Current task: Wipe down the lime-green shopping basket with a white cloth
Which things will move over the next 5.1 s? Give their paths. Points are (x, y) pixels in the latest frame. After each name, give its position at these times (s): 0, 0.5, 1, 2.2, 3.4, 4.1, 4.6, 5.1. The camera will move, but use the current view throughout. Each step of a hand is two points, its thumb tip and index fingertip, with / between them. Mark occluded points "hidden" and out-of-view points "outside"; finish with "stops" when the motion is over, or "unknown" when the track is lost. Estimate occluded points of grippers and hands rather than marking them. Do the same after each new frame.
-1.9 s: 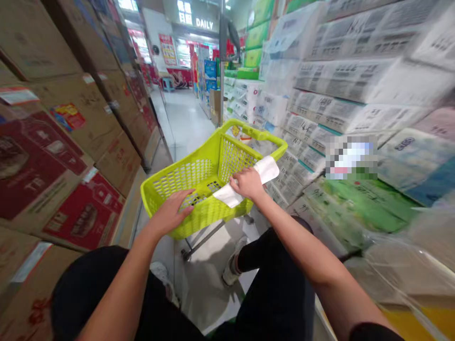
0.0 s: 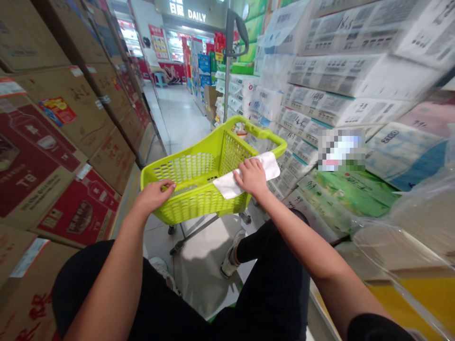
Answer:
white cloth: (247, 175) (211, 194) (232, 185) (212, 199) (212, 199) (229, 187) (248, 177) (246, 178)
left hand: (177, 185)/(175, 187) (181, 185)/(180, 187) (188, 189)/(187, 190) (168, 163)/(177, 190) (147, 169)/(164, 190) (194, 195)/(187, 202) (198, 202)/(184, 208) (192, 210)/(187, 205)
right hand: (233, 173)/(238, 171) (194, 195)/(201, 189) (213, 185)/(222, 179) (247, 154)/(240, 179) (206, 174)/(207, 179) (218, 179)/(224, 180) (237, 169)/(241, 171) (242, 170)/(246, 169)

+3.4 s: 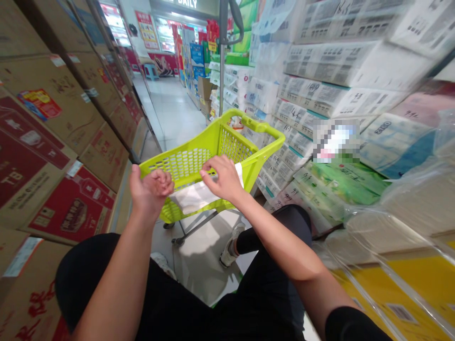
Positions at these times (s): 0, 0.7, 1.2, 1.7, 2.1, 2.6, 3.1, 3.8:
white cloth: (206, 191) (225, 181) (244, 170) (242, 171) (244, 168) (259, 157) (220, 187) (231, 182)
left hand: (140, 163)/(159, 184) (190, 190)/(184, 197) (195, 196)/(180, 203) (188, 205)/(184, 200) (192, 205)/(190, 199) (195, 208)/(189, 207) (192, 208)/(191, 207) (175, 194)/(185, 187)
right hand: (201, 167)/(203, 172) (214, 172)/(220, 174) (233, 163)/(237, 164) (238, 163)/(242, 162) (236, 170)/(241, 156) (250, 153)/(263, 140) (208, 188)/(218, 180) (227, 179)/(226, 174)

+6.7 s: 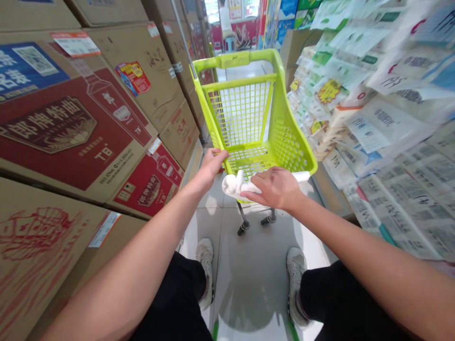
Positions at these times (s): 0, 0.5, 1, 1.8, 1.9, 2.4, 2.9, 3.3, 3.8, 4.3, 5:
lime-green wheeled shopping basket: (250, 128) (249, 129) (239, 136) (233, 141) (231, 141) (232, 142) (235, 142) (231, 141) (229, 141) stops
white cloth: (259, 185) (297, 175) (321, 157) (291, 161) (291, 161) (291, 161) (279, 162) (268, 162) (272, 162) (277, 162) (278, 163)
left hand: (229, 154)/(222, 153) (253, 164)/(250, 160) (225, 150)/(223, 138) (243, 161)/(252, 151) (242, 160)/(253, 150) (237, 160)/(231, 155) (226, 158)/(221, 159) (223, 158)/(226, 158) stops
right hand: (241, 192)/(256, 186) (281, 166)/(292, 175) (308, 148)/(316, 166) (280, 153)/(282, 153) (277, 153)/(281, 155) (283, 144)/(289, 156) (267, 147)/(272, 154) (249, 162)/(251, 146) (256, 153)/(254, 149) (248, 158)/(255, 155) (253, 159)/(259, 157)

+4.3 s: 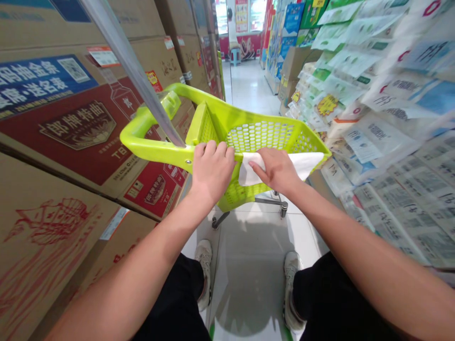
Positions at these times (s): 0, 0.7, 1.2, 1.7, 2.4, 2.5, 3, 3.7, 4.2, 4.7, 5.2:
lime-green wheeled shopping basket: (235, 145) (234, 146) (237, 146) (235, 144) (241, 146) (239, 145) (242, 147) (240, 146) (242, 145) (238, 147) (252, 145)
white cloth: (279, 167) (280, 168) (281, 167) (296, 169) (274, 169) (282, 168) (274, 172) (291, 171) (266, 171) (282, 178) (253, 188)
left hand: (232, 159)/(231, 159) (231, 161)/(232, 159) (236, 161)/(235, 156) (231, 158)/(233, 155) (234, 159)/(240, 155) (229, 158)/(237, 153) (239, 159)/(246, 154) (228, 157)/(239, 152) (234, 160)/(242, 148) (222, 159)/(217, 150) (225, 151)/(215, 137)
right hand: (252, 162)/(259, 160) (257, 164)/(262, 162) (259, 163)/(267, 160) (286, 161)/(299, 159) (257, 165)/(269, 161) (266, 166)/(279, 162) (250, 167)/(266, 161) (269, 169)/(286, 166) (242, 165)/(259, 161) (276, 175)/(288, 175) (264, 196)/(277, 191)

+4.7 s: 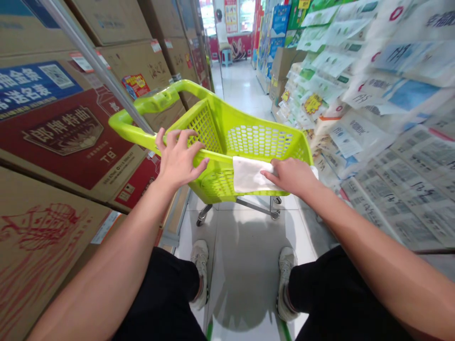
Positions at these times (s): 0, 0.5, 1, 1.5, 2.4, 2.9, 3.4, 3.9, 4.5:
lime-green wheeled shopping basket: (226, 147) (239, 145) (238, 134) (243, 135) (255, 136) (258, 136) (256, 133) (251, 129) (251, 126)
white cloth: (269, 175) (242, 186) (226, 184) (219, 188) (237, 191) (249, 192) (245, 185) (252, 173) (255, 178)
left hand: (209, 159)/(205, 151) (214, 151)/(204, 138) (208, 154)/(209, 153) (200, 155)/(202, 154) (218, 175)/(219, 162) (228, 177)/(227, 159) (214, 181)/(222, 177) (220, 180)/(223, 178) (237, 176)/(236, 173)
right hand: (263, 172)/(275, 172) (250, 193)/(265, 188) (253, 178)/(254, 177) (233, 192)/(243, 188) (227, 195)/(235, 191) (243, 197)/(246, 186) (248, 191)/(256, 179) (263, 178)/(262, 172) (255, 177)/(263, 173)

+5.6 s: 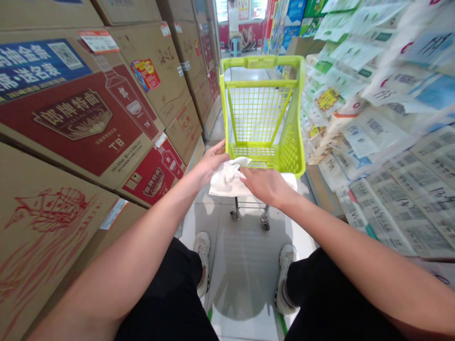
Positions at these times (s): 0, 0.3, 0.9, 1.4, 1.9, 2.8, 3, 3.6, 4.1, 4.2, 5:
lime-green wheeled shopping basket: (262, 123) (261, 126) (255, 125) (253, 127) (252, 127) (250, 131) (249, 131) (251, 128) (252, 128) (253, 128) (251, 132)
white cloth: (245, 180) (236, 178) (228, 172) (262, 161) (273, 151) (288, 136) (267, 163) (258, 159) (262, 157) (255, 162) (260, 162)
left hand: (234, 158)/(233, 138) (225, 158)/(230, 138) (208, 157)/(204, 147) (250, 184)/(250, 177) (240, 170)/(240, 171) (256, 195)/(235, 197) (243, 190)/(230, 192) (234, 189)/(225, 187) (230, 188)/(230, 179) (231, 187)/(231, 172) (228, 188)/(232, 183)
right hand: (242, 179)/(243, 173) (252, 179)/(261, 175) (262, 161)/(255, 163) (293, 128)/(284, 124) (301, 126)/(297, 120) (269, 145)/(270, 153) (240, 174)/(245, 179) (233, 182)/(232, 173) (239, 181)/(234, 163) (236, 187)/(229, 167) (260, 152)/(261, 152)

